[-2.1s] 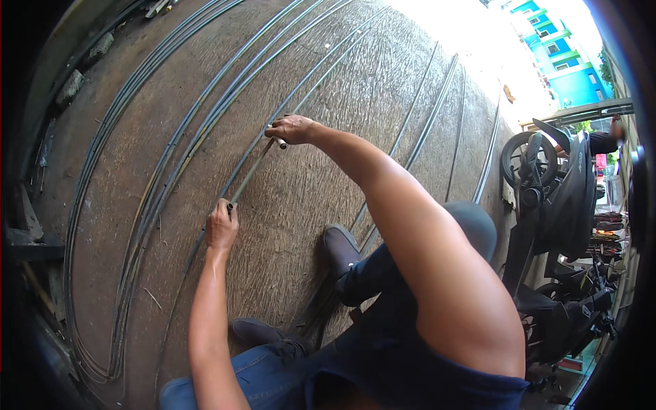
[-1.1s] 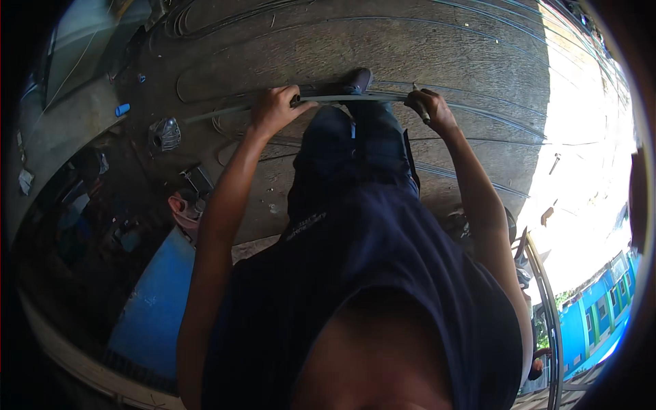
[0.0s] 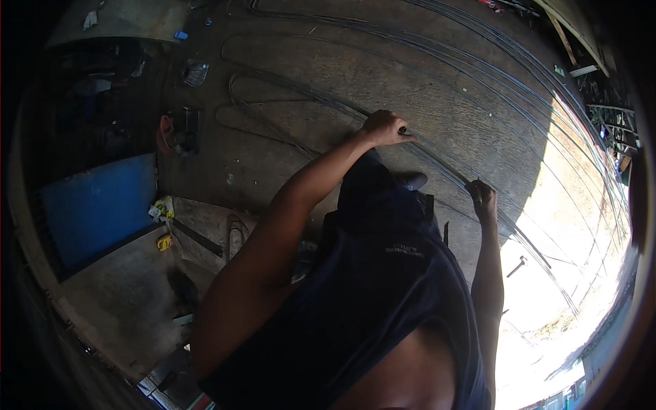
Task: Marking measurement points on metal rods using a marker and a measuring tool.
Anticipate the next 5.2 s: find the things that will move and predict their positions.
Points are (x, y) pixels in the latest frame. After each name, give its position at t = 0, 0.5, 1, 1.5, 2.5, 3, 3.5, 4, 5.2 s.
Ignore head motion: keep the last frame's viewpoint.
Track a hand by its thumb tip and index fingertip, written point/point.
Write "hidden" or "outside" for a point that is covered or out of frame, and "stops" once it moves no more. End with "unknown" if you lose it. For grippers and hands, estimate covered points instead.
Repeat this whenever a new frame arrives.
short metal measuring rod: (438, 163) (507, 193) (564, 244) (590, 269) (597, 314) (599, 322) (600, 319) (602, 291) (593, 281)
white marker pen: (476, 193) (516, 207) (565, 254) (590, 279) (596, 320) (597, 330) (600, 321) (602, 296) (594, 283)
black marker cap: (402, 130) (462, 142) (547, 198) (582, 236) (598, 304) (603, 312) (600, 318) (601, 288) (590, 279)
left hand: (414, 144)/(394, 131) (472, 156)/(457, 140) (549, 209)/(544, 197) (582, 242)/(581, 237) (597, 306)/(597, 304) (602, 315)/(602, 312) (599, 320)/(600, 318) (602, 288)/(601, 287) (589, 281)/(591, 278)
right hand: (471, 186)/(470, 186) (512, 205)/(514, 204) (563, 252)/(564, 252) (591, 276)/(591, 278) (596, 320)/(597, 318) (597, 329)/(597, 327) (600, 321)/(601, 319) (602, 295)/(602, 294) (594, 283)/(595, 281)

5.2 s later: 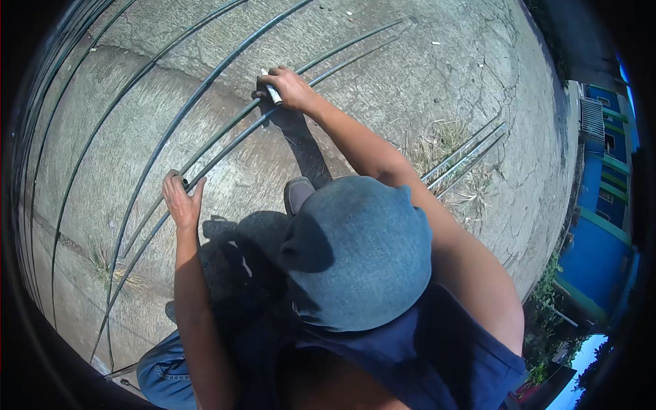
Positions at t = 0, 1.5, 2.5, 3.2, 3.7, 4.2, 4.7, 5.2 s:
short metal measuring rod: (232, 123) (225, 145) (233, 140) (236, 138) (218, 158) (185, 186) (169, 206) (169, 206)
white marker pen: (273, 91) (300, 90) (275, 107) (276, 107) (265, 121) (221, 156) (114, 145) (130, 263)
black marker cap: (184, 182) (177, 191) (167, 213) (169, 215) (170, 220) (129, 243) (101, 326) (130, 281)
left hand: (201, 179)/(182, 177) (182, 184)/(173, 188) (174, 203)/(165, 206) (177, 205)/(164, 206) (178, 210)/(167, 213) (135, 239)/(126, 244) (102, 320)/(103, 325) (130, 274)/(127, 277)
right hand: (264, 99)/(260, 86) (287, 94)/(288, 90) (266, 115)/(264, 96) (269, 113)/(266, 94) (262, 127)/(253, 109) (226, 155)/(206, 155) (109, 154)/(104, 159) (130, 267)/(119, 263)

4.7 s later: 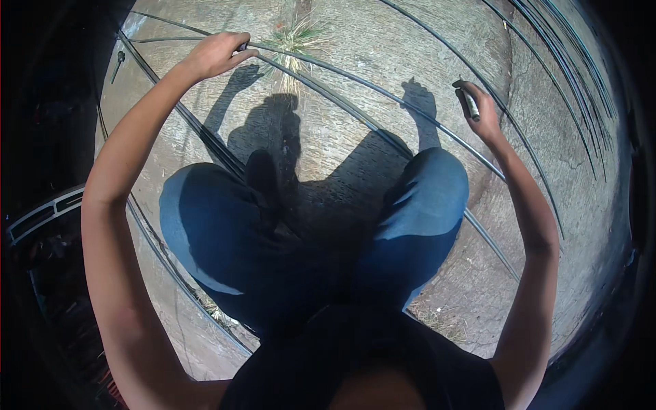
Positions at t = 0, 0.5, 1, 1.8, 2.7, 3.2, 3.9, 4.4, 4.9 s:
short metal measuring rod: (381, 131) (381, 131) (381, 131) (381, 131) (381, 131) (381, 131) (371, 115) (364, 114) (373, 122)
white marker pen: (469, 104) (320, 85) (321, 87) (330, 74) (330, 74) (328, 75) (369, 116) (357, 117) (354, 112)
black marker cap: (242, 47) (286, 77) (290, 81) (291, 81) (290, 81) (288, 80) (293, 79) stops
left hand: (254, 52)/(241, 49) (296, 78)/(290, 73) (298, 79)/(295, 75) (298, 78)/(295, 73) (297, 77)/(295, 72) (296, 77)/(294, 71) stops
right hand: (460, 94)/(455, 85) (312, 84)/(315, 68) (310, 84)/(314, 72) (312, 72)/(315, 76) (313, 73)/(313, 75) (310, 74)/(311, 78) (362, 106)/(365, 98) (352, 108)/(350, 101) (350, 107)/(354, 97)

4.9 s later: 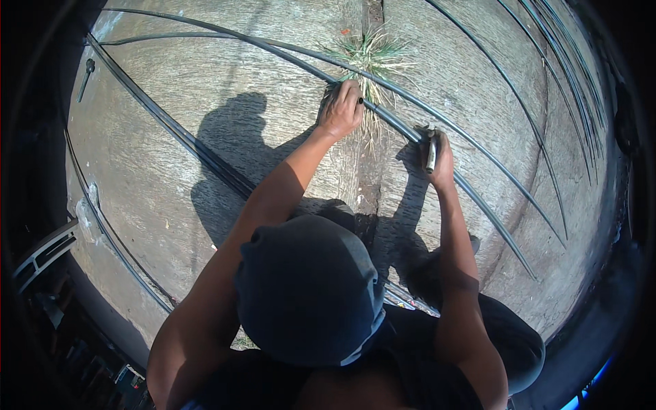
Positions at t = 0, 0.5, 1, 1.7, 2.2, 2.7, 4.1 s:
short metal measuring rod: (439, 159) (407, 96) (264, 42) (239, 35) (252, 39) (245, 38) (232, 37)
white marker pen: (432, 153) (337, 45) (450, 105) (393, 124) (414, 136) (399, 124) (379, 126)
black marker cap: (360, 101) (274, 90) (274, 85) (273, 53) (267, 47) stops
left hand: (359, 102)/(357, 95) (283, 90)/(272, 85) (284, 84)/(269, 82) (292, 56)/(273, 48) (285, 48)/(265, 40) (296, 50)/(269, 39) (289, 52)/(266, 43)
right hand: (426, 146)/(432, 135) (331, 36)/(335, 28) (436, 88)/(440, 87) (385, 112)/(390, 111) (409, 124)/(418, 123) (387, 111)/(397, 111) (373, 111)/(382, 104)

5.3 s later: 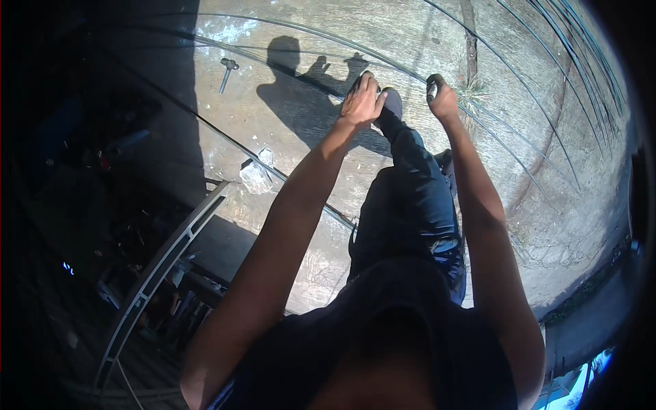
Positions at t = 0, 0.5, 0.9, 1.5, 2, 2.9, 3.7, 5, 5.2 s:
short metal measuring rod: (333, 38) (333, 38) (333, 38) (333, 38) (333, 38) (333, 38) (333, 38) (295, 32) (288, 35)
white marker pen: (434, 90) (318, 27) (269, 25) (271, 29) (282, 22) (285, 12) (286, 12) (302, 22) (302, 19)
black marker cap: hidden (262, 36) (248, 34) (234, 32) (268, 17) (268, 13) (267, 13) (265, 15) (259, 15)
left hand: (384, 96)/(375, 83) (265, 40)/(262, 30) (215, 43)/(215, 36) (233, 36)/(233, 30) (271, 19)/(268, 14) (273, 18)/(268, 11) (272, 18)/(267, 11) (268, 19)/(263, 12) (250, 19)/(246, 13)
right hand: (427, 93)/(430, 80) (312, 25)/(313, 17) (256, 24)/(258, 27) (264, 27)/(268, 25) (276, 21)/(280, 12) (275, 14)/(280, 16) (277, 14)/(280, 16) (298, 18)/(303, 12) (298, 19)/(300, 15)

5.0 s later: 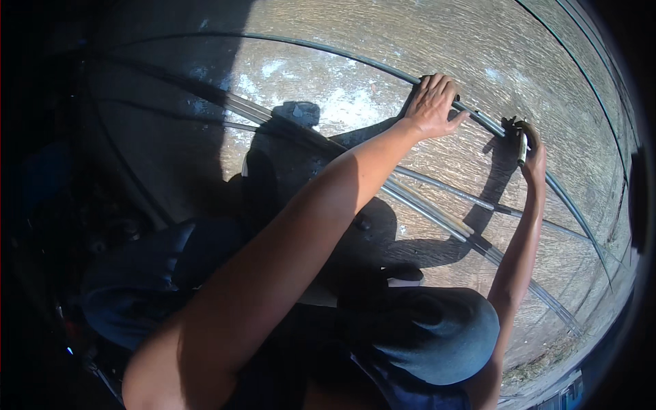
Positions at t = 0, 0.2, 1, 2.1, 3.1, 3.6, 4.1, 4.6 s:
short metal measuring rod: (559, 192) (564, 203) (568, 206) (578, 189) (159, 19) (151, 25) (215, 26) (343, 40)
white marker pen: (522, 147) (517, 137) (531, 140) (531, 134) (419, 46) (272, 27) (358, 59) (497, 99)
black marker cap: (457, 98) (438, 94) (358, 82) (366, 80) (299, 75) (302, 81) (282, 78) (339, 42)
left hand: (466, 114)/(452, 88) (409, 94)/(394, 72) (372, 89)/(356, 75) (379, 88)/(363, 71) (312, 76)/(296, 71) (312, 80)/(297, 77) (297, 77)/(282, 74) (349, 45)/(339, 35)
right hand: (516, 133)/(519, 121) (508, 133)/(508, 124) (519, 138)/(529, 123) (536, 124)/(537, 111) (419, 46)/(413, 23) (281, 18)/(273, 6) (362, 55)/(360, 42) (480, 99)/(485, 90)

